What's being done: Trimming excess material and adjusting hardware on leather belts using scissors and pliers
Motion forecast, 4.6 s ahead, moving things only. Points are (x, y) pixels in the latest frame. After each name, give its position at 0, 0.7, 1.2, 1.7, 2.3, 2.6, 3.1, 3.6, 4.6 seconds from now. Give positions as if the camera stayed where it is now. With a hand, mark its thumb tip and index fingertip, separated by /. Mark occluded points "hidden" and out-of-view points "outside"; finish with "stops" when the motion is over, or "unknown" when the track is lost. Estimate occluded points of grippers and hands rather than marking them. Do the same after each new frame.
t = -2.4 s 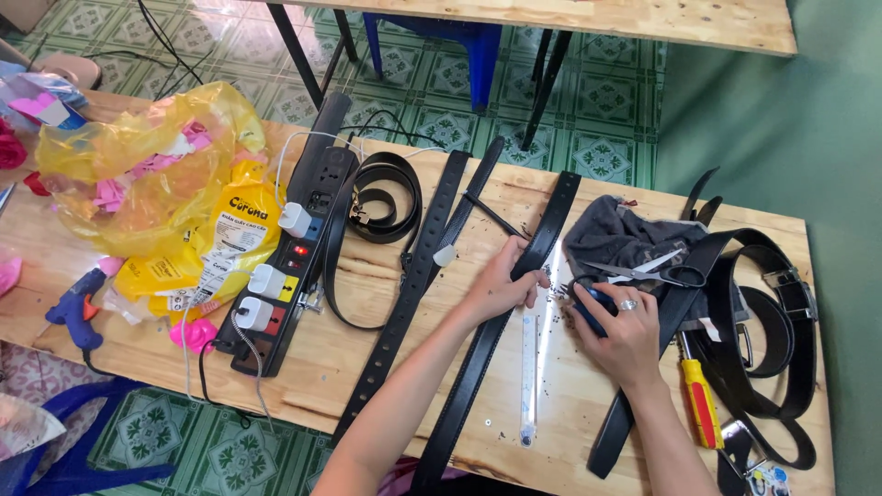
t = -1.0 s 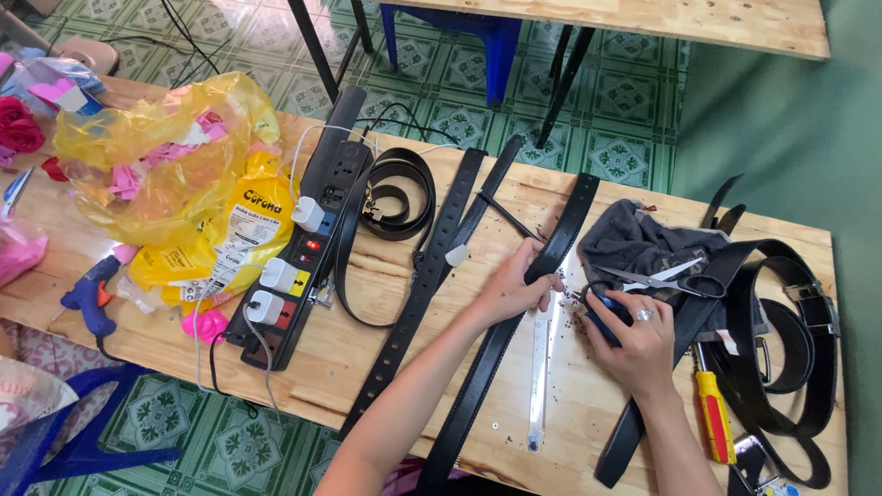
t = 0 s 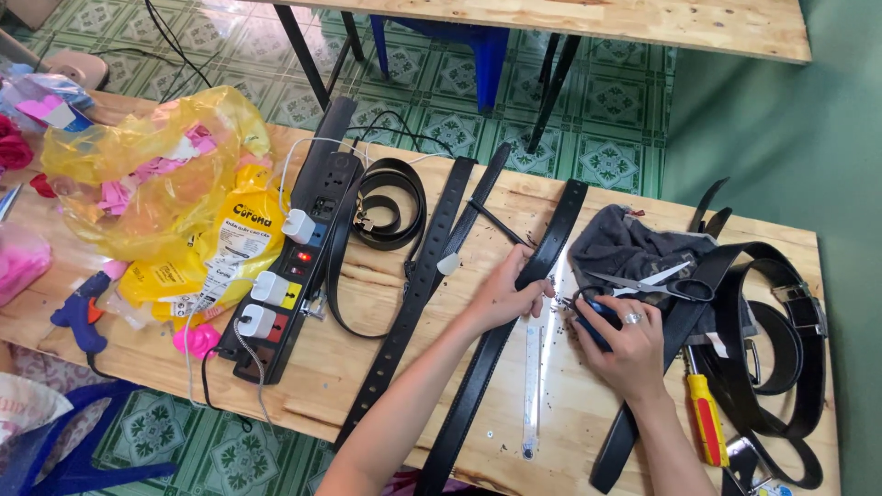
black leather belt strap: (496, 338) (492, 340) (496, 338) (498, 339) (495, 343) (491, 346) (495, 338) (496, 343) (507, 351)
blue-handled cutting pliers: (591, 317) (590, 316) (601, 315) (594, 311) (587, 314) (598, 309) (225, 446) (426, 397) (605, 354)
left hand: (541, 285)/(543, 268) (537, 284)/(538, 265) (548, 296)/(557, 289) (548, 304)/(559, 295) (548, 306)/(556, 293) (543, 297)/(550, 284) (540, 294)/(544, 284) (534, 298)/(546, 271) (499, 355)/(496, 252)
right hand: (576, 318)/(577, 304) (577, 320)/(578, 304) (591, 314)/(591, 292) (581, 315)/(581, 292) (578, 321)/(577, 298) (594, 295)/(594, 267) (216, 448)/(187, 487) (527, 320)/(512, 286) (585, 311)/(597, 232)

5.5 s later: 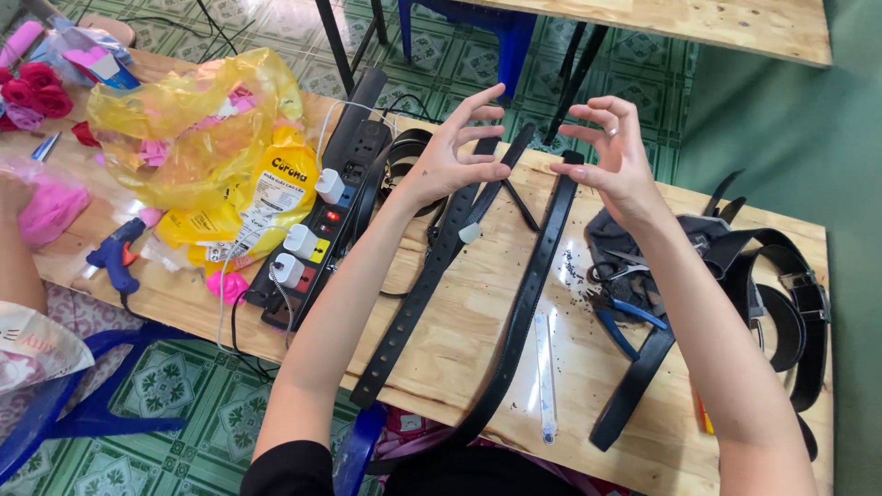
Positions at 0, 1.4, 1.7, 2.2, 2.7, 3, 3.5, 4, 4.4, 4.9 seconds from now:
black leather belt strap: (522, 314) (522, 314) (524, 305) (531, 300) (520, 301) (520, 301) (522, 298) (534, 299) (541, 300) (544, 297)
blue-handled cutting pliers: (617, 317) (617, 317) (613, 312) (641, 292) (615, 288) (614, 287) (609, 286) stops
left hand: (509, 168)/(499, 87) (540, 310)/(502, 301) (535, 322)/(510, 306) (566, 286)/(563, 254) (554, 259)/(561, 227) (540, 255)/(559, 227) (538, 255)/(559, 226) (554, 263)/(565, 238) (569, 268)/(574, 245) (574, 268)/(580, 246)
right hand: (568, 165)/(591, 108) (603, 339)/(637, 323) (613, 348)/(636, 329) (644, 318)/(638, 290) (620, 312)/(616, 285) (619, 313)/(614, 286) (613, 314)/(610, 286) (604, 308)/(598, 265) (591, 296)/(600, 268) (586, 288)/(599, 268)

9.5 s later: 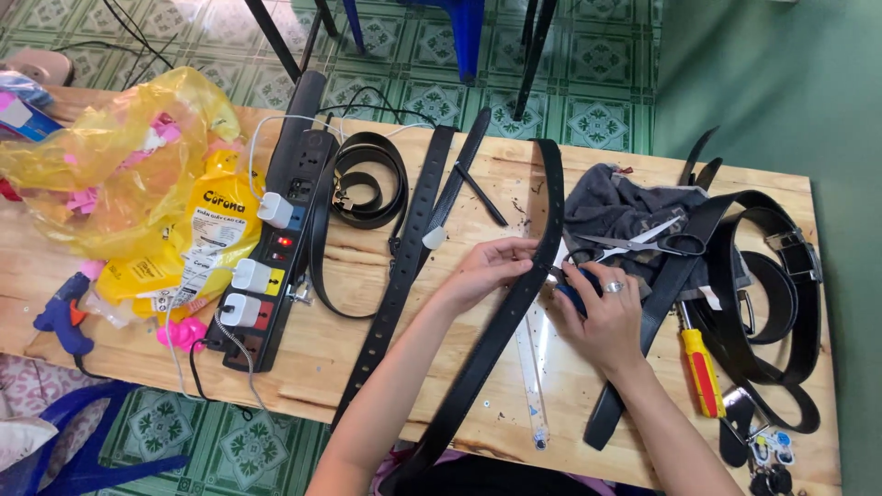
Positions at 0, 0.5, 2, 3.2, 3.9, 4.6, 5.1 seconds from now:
black leather belt strap: (511, 309) (509, 308) (505, 300) (501, 315) (500, 329) (487, 323) (485, 334)
blue-handled cutting pliers: (572, 289) (575, 287) (580, 283) (583, 294) (588, 302) (592, 300) (582, 297)
left hand: (535, 267)/(540, 242) (528, 258)/(532, 240) (507, 232)/(520, 234) (479, 303)/(471, 317) (521, 337)/(520, 296) (533, 269)/(532, 263) (528, 261)/(520, 266)
right hand: (558, 288)/(565, 264) (562, 285)/(571, 259) (564, 282)/(572, 259) (566, 297)/(574, 278) (570, 305)/(576, 283) (573, 299)/(581, 275) (568, 296)/(576, 273)

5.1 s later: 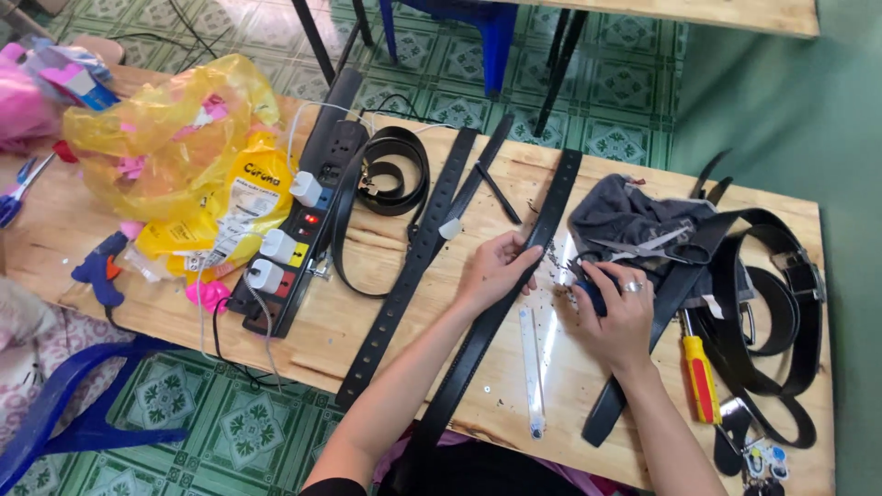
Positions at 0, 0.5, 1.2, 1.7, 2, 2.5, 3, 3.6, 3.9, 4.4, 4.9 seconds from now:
blue-handled cutting pliers: (588, 287) (583, 290) (582, 290) (583, 283) (587, 284) (584, 283) (585, 285) (591, 284) (591, 284) (573, 298) (573, 298)
left hand: (540, 251)/(532, 255) (534, 254)/(529, 257) (537, 254)/(531, 260) (537, 267)/(535, 259) (535, 267)/(536, 259) (528, 255)/(535, 256) (529, 254)/(534, 253) (529, 250)/(538, 242) (542, 258)/(551, 252) (521, 239)/(524, 236) (516, 234)/(522, 230)
right hand: (576, 285)/(585, 264) (568, 285)/(578, 265) (569, 285)/(574, 265) (569, 282)/(578, 263) (572, 282)/(579, 262) (569, 281)/(577, 260) (571, 280)/(575, 262) (577, 279)/(584, 259) (576, 280)/(584, 262) (595, 281)/(587, 265) (651, 255)/(649, 249)

